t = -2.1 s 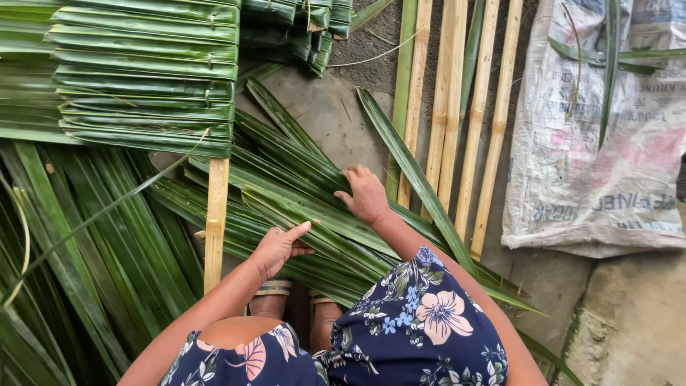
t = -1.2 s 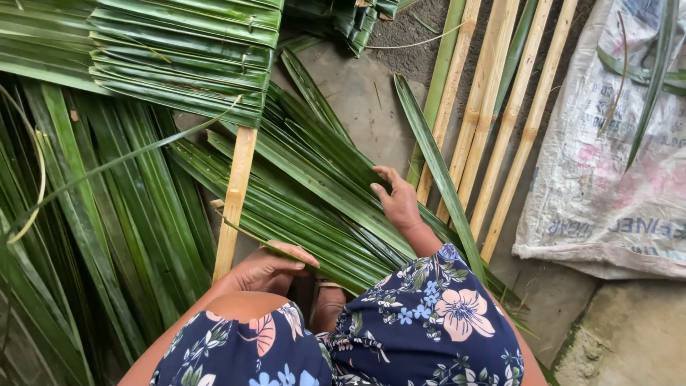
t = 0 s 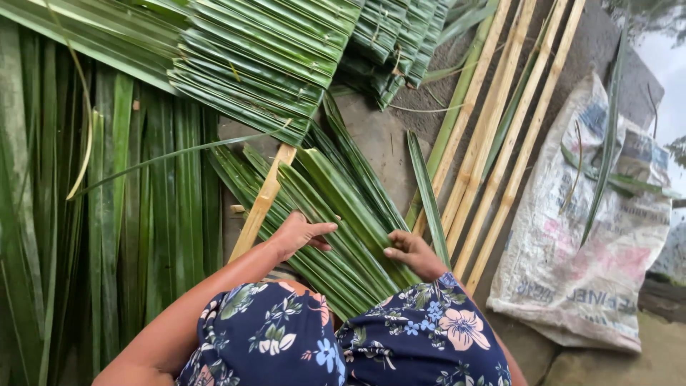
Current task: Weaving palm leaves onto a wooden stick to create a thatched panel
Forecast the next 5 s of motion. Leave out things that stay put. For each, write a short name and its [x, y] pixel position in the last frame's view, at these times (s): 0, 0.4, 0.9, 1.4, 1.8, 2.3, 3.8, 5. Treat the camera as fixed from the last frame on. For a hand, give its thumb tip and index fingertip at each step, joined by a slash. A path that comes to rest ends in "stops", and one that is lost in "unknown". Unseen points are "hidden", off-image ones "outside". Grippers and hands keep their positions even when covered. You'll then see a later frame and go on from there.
bunch of long green palm leaves: [348, 231] [344, 223] [341, 219] [323, 220] [287, 182] [277, 163] [281, 163] [294, 169]
left hand: [327, 233]/[325, 225] [332, 226]/[329, 217] [328, 223]/[324, 217] [312, 210]/[308, 206] [245, 165]/[241, 167] [240, 146]/[236, 151] [277, 150]/[267, 147] [279, 154]/[267, 149]
right hand: [383, 254]/[382, 245] [367, 253]/[369, 248] [362, 251]/[363, 246] [354, 248]/[355, 242] [307, 202]/[316, 193] [290, 180]/[297, 174] [288, 174]/[296, 169] [292, 163]/[299, 172]

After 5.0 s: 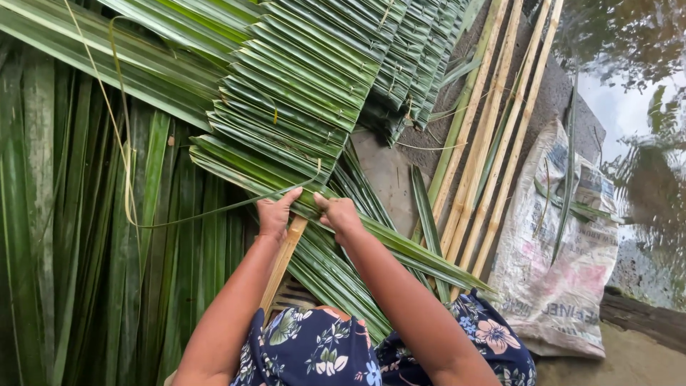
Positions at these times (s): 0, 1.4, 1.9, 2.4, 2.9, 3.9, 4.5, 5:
bunch of long green palm leaves: [316, 202] [242, 174] [250, 178] [254, 183] [257, 183] [254, 180] [256, 183] [258, 184]
left hand: [304, 189]/[291, 183] [162, 150]/[155, 155] [312, 177]/[294, 182] [310, 184]/[299, 186] [306, 187]/[295, 188] [304, 181]/[295, 185] [303, 186]/[293, 193] [307, 188]/[299, 190]
right hand: [314, 196]/[318, 204] [308, 187]/[312, 185] [308, 185]/[313, 183] [316, 182]/[320, 183] [345, 199]/[342, 198] [332, 183]/[329, 184] [335, 200]/[330, 211] [325, 198]/[322, 199]

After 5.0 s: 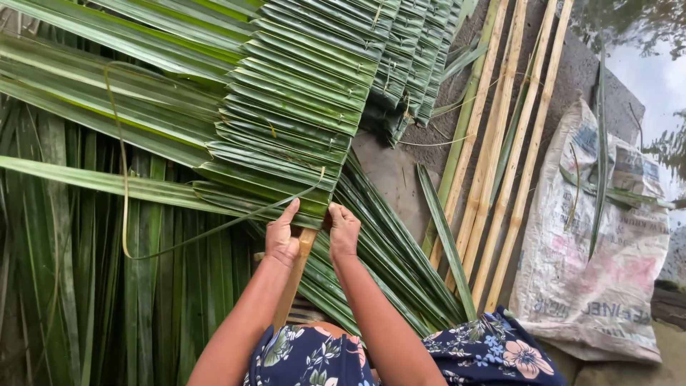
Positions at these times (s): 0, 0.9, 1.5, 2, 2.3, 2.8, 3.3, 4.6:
bunch of long green palm leaves: [257, 196] [250, 200] [253, 196] [254, 194] [250, 195] [251, 199] [258, 196] [265, 185]
left hand: [305, 196]/[299, 199] [299, 198]/[285, 201] [301, 196]/[296, 199] [302, 196]/[294, 199] [300, 197]/[291, 200] [295, 198]/[285, 203] [300, 194]/[281, 207] [308, 188]/[300, 196]
right hand: [327, 204]/[324, 206] [333, 192]/[321, 192] [319, 171]/[311, 175] [317, 168]/[313, 173] [306, 165]/[305, 171] [312, 178]/[314, 183] [330, 195]/[331, 199] [309, 228]/[317, 218]

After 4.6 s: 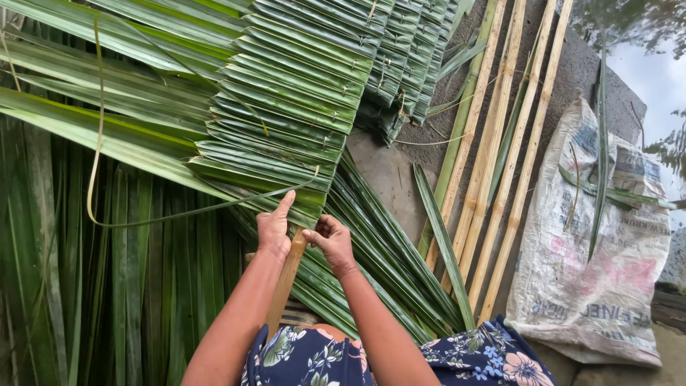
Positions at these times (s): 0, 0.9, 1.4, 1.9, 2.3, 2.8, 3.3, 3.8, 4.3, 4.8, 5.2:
bunch of long green palm leaves: [257, 188] [254, 189] [255, 185] [252, 185] [251, 182] [250, 182] [245, 181] [247, 180] [244, 176] stops
left hand: [301, 191]/[294, 199] [306, 198]/[291, 198] [304, 188]/[289, 186] [300, 189]/[286, 187] [301, 184]/[289, 183] [304, 176]/[286, 179] [299, 176]/[289, 180] [300, 174]/[286, 179] [302, 172]/[287, 176] [295, 176]/[294, 181] [303, 174]/[288, 179]
right hand: [302, 232]/[310, 221] [308, 224]/[319, 212] [326, 172]/[320, 176] [309, 184]/[314, 181] [308, 181]/[315, 174] [306, 183]/[314, 176] [316, 151]/[319, 150] [301, 172]/[308, 172] [303, 177]/[308, 176] [301, 177]/[305, 176] [297, 180]/[301, 178]

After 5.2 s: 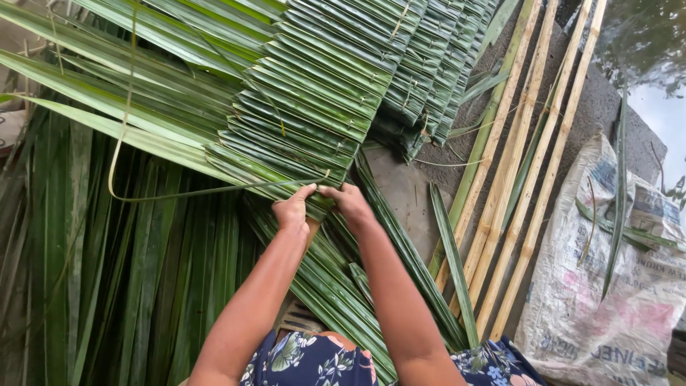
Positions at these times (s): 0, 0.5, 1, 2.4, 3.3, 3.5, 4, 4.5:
long thin green stitching strip: [113, 195] [102, 170] [76, 165] [42, 234] [118, 142] [119, 151] [124, 171] [119, 165]
left hand: [324, 184]/[307, 187] [327, 181]/[308, 187] [327, 188]/[309, 192] [329, 185]/[314, 185] [323, 178]/[303, 184] [317, 179]/[292, 188] [321, 173]/[301, 182] [320, 176]/[303, 180]
right hand: [317, 189]/[320, 187] [283, 138]/[284, 130] [325, 106]/[331, 108] [325, 183]/[327, 191] [312, 188]/[317, 185] [316, 194]/[320, 194] [313, 181]/[315, 190] [317, 184]/[324, 194]

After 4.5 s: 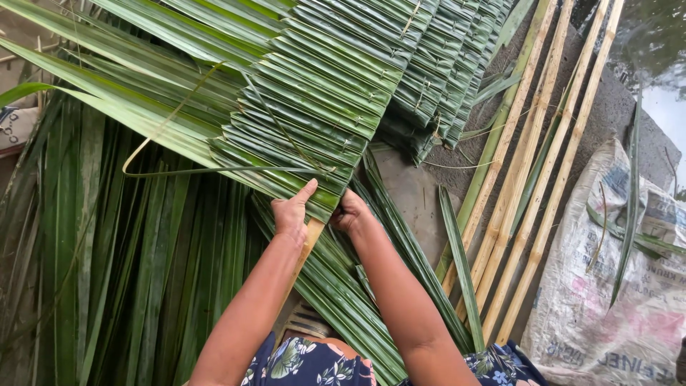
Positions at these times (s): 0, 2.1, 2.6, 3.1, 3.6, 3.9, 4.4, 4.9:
bunch of long green palm leaves: [268, 173] [277, 171] [287, 164] [275, 159] [275, 158] [276, 159] [283, 165] [284, 163]
long thin green stitching strip: [125, 172] [341, 318] [325, 374] [351, 217] [359, 233] [366, 190] [353, 228] [253, 228]
left hand: [326, 178]/[309, 182] [335, 185]/[328, 193] [331, 165]/[316, 184] [316, 158]/[305, 176] [316, 158]/[309, 176] [313, 163]/[309, 171] [340, 175]/[342, 180] [331, 178]/[319, 187]
right hand: [322, 186]/[330, 196] outside [357, 213]/[363, 208] [281, 146]/[281, 142] [301, 145]/[302, 145] [299, 150]/[301, 147] [346, 203]/[327, 191] [320, 259]/[299, 256]

